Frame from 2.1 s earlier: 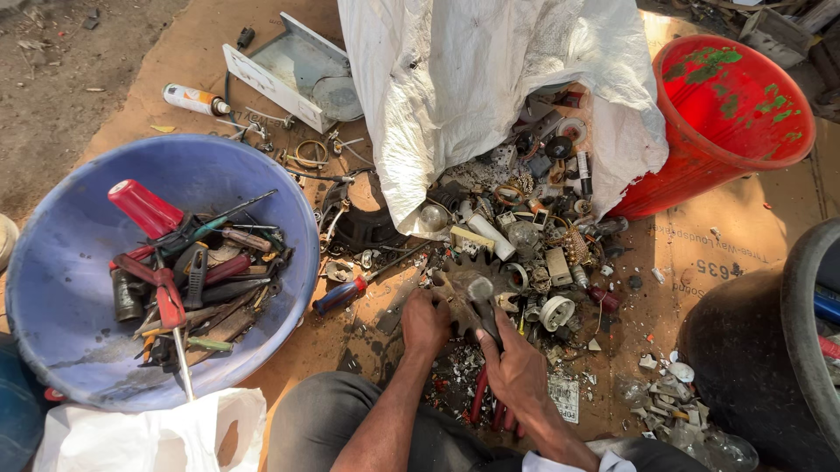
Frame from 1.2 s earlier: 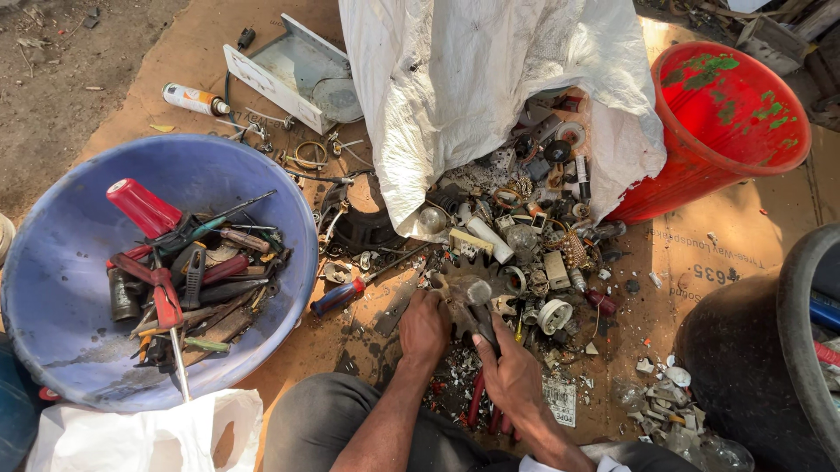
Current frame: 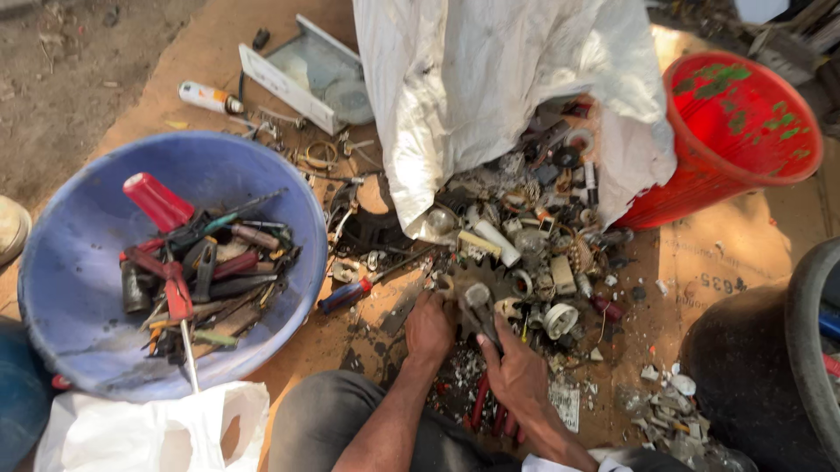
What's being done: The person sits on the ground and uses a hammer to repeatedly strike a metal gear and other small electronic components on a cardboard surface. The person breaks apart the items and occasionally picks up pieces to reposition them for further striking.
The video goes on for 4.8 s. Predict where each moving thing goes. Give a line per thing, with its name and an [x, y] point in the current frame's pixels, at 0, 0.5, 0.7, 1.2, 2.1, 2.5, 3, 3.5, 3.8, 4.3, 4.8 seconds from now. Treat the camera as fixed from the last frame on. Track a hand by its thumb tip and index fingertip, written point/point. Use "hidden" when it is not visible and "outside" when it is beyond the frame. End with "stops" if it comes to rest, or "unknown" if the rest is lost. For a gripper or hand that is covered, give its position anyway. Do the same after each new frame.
hammer with dark handle: [488, 328] [496, 338] [481, 332] [519, 327] [511, 344] [521, 344] stops
small metal electrical component: hidden hidden hidden [439, 297] [437, 301] [446, 299] [503, 326] [488, 320] [486, 321] [488, 326] [453, 300]
left hand: [447, 304]/[446, 305] [446, 304]/[445, 305] [444, 304]/[443, 301] [435, 295]/[435, 297] [430, 299]/[437, 292] [435, 290]/[436, 295] [500, 329]/[501, 326] [486, 321]/[490, 330] [483, 323]/[486, 330] [486, 323]/[490, 330] [448, 290]/[453, 298]
right hand: [482, 340]/[494, 311] [487, 340]/[501, 316] [478, 346]/[490, 320] [516, 323]/[510, 312] [497, 329]/[513, 318] [460, 306]/[464, 300] [515, 319]/[511, 314] [496, 324]/[488, 318] [493, 328]/[483, 322] [496, 332]/[488, 323] outside/[420, 468]

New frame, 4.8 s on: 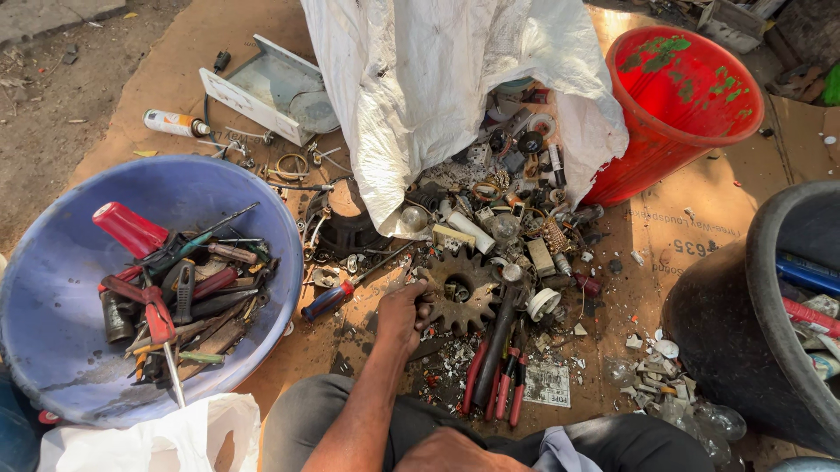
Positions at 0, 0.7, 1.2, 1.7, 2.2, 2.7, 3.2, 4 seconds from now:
small metal electrical component: [428, 291] [470, 308] [468, 312] [460, 307] [459, 306] [460, 309] [479, 319] [436, 295]
left hand: [421, 282]/[428, 289] [467, 309]/[471, 316] [464, 311]/[470, 319] [457, 306]/[463, 311] [457, 305]/[462, 308] [457, 310]/[462, 308] [474, 320]/[477, 308] [432, 288]/[438, 295]
right hand: [408, 461]/[409, 457] [476, 317]/[476, 307] [469, 317]/[469, 309] [468, 316]/[463, 302] [465, 315]/[462, 301] [467, 312]/[461, 302] [492, 309]/[481, 308] outside

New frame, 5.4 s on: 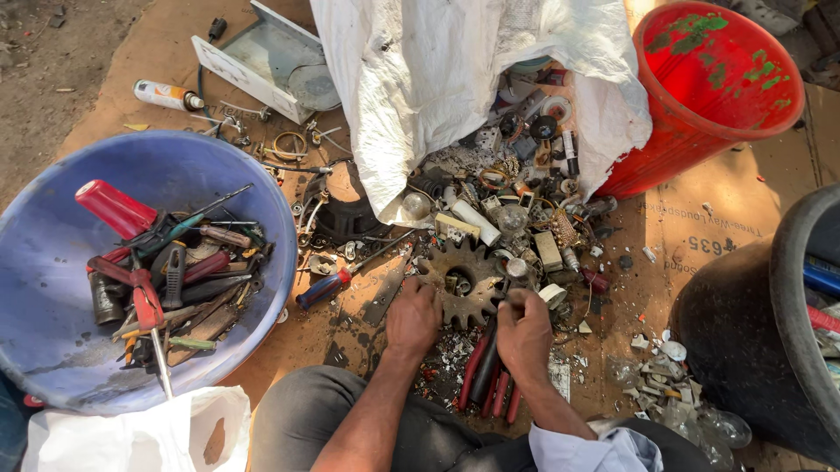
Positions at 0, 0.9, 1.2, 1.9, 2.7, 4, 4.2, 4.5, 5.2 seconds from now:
hammer with dark handle: [501, 323] [482, 308] [467, 309] [471, 306] [481, 302] [491, 315] stops
small metal electrical component: [425, 285] hidden hidden hidden [410, 278] [479, 302] hidden hidden hidden
left hand: [436, 294]/[432, 295] [424, 293]/[423, 292] [423, 290]/[423, 285] [402, 272]/[405, 276] [411, 279]/[412, 276] [480, 306]/[481, 301] [443, 278]/[445, 276] [436, 286]/[434, 284] [362, 252]/[338, 247]
right hand: [496, 308]/[507, 298] [471, 318]/[474, 321] [457, 317]/[464, 326] [459, 315]/[463, 324] [466, 309]/[468, 317] [493, 286]/[478, 291] [494, 290]/[469, 298] [697, 389]/[673, 365] [599, 383]/[598, 362]

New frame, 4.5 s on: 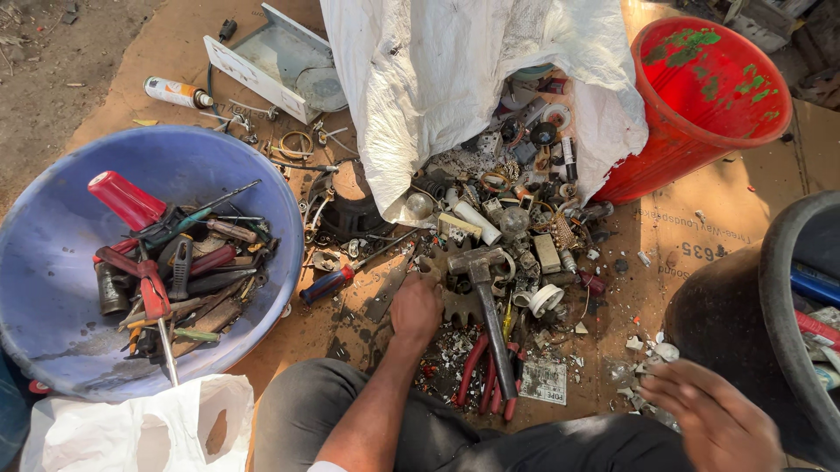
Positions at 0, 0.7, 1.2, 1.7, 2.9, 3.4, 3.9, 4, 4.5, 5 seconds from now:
hammer with dark handle: [492, 315] [492, 315] [492, 315] [492, 315] [468, 314] [486, 319] [495, 323] [474, 309] stops
small scrap part with metal contacts: hidden hidden [454, 308] [458, 306] [426, 289] hidden hidden hidden hidden hidden
left hand: [437, 285]/[435, 283] [366, 249]/[342, 243] [454, 301]/[457, 276] [449, 298]/[457, 294] [420, 297]/[426, 289] [423, 299]/[429, 295] [423, 297]/[428, 296] [422, 296]/[427, 288] stops
right hand: [691, 390]/[668, 367] [596, 382]/[595, 362] [458, 322]/[453, 315] [466, 315]/[457, 305] [464, 332]/[473, 318] [475, 325]/[490, 304] [478, 318]/[489, 307] [468, 325]/[477, 314] stops

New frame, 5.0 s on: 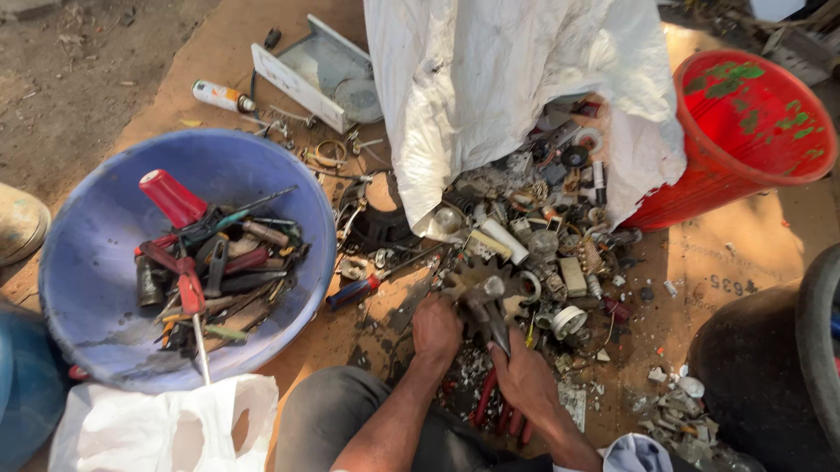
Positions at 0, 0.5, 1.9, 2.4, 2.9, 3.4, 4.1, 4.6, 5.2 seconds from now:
hammer with dark handle: [499, 326] [504, 327] [494, 324] [499, 328] [504, 331] [506, 338] [492, 324] [494, 330] [513, 341]
small scrap part with metal contacts: hidden [450, 303] [453, 301] hidden hidden hidden [452, 298] [460, 302] [470, 306]
left hand: [447, 309]/[452, 302] [446, 310]/[448, 305] [448, 308]/[447, 303] [449, 304]/[452, 305] [451, 304]/[452, 307] [446, 304]/[450, 308] [452, 304]/[450, 296] [446, 306]/[446, 302] [470, 312]/[469, 305]
right hand: [493, 347]/[501, 336] [494, 341]/[503, 330] [487, 338]/[500, 318] [492, 344]/[502, 327] [495, 342]/[510, 320] [496, 341]/[506, 321] [487, 341]/[498, 323] [485, 343]/[501, 320] [494, 337]/[512, 334]

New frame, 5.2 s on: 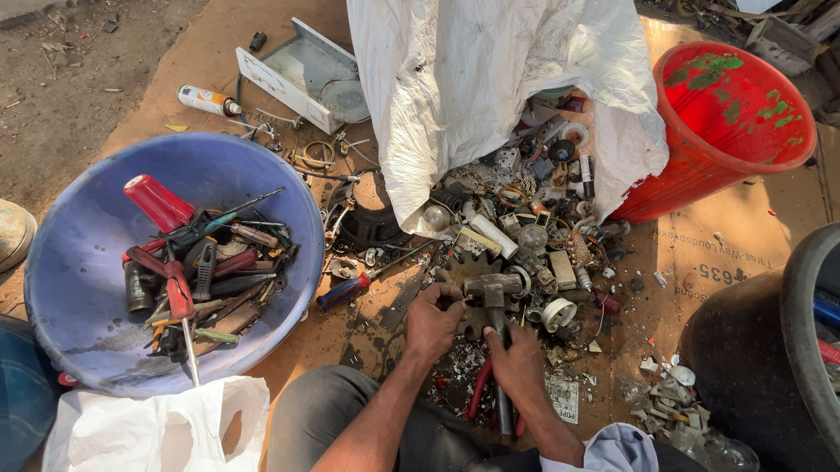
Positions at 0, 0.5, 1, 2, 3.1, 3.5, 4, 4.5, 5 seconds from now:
hammer with dark handle: [497, 330] [533, 309] stops
red and black pliers: [512, 417] [512, 417] [512, 417] [515, 385] [473, 342] [473, 337] [461, 336] stops
small scrap part with metal contacts: [461, 299] [488, 313] [483, 319] [452, 289] [445, 281] [447, 279] stops
left hand: [461, 304]/[460, 298] [483, 316]/[483, 308] [481, 315]/[485, 315] [449, 283]/[449, 281] [441, 277]/[439, 279] [440, 276]/[447, 275] [431, 274]/[450, 275] stops
right hand: [487, 329]/[505, 325] [496, 316]/[489, 313] [491, 317]/[490, 314] [497, 387]/[520, 393] [482, 382]/[473, 356] [480, 382]/[476, 363] [464, 387]/[461, 370] [457, 390]/[451, 371] [459, 387]/[460, 373]

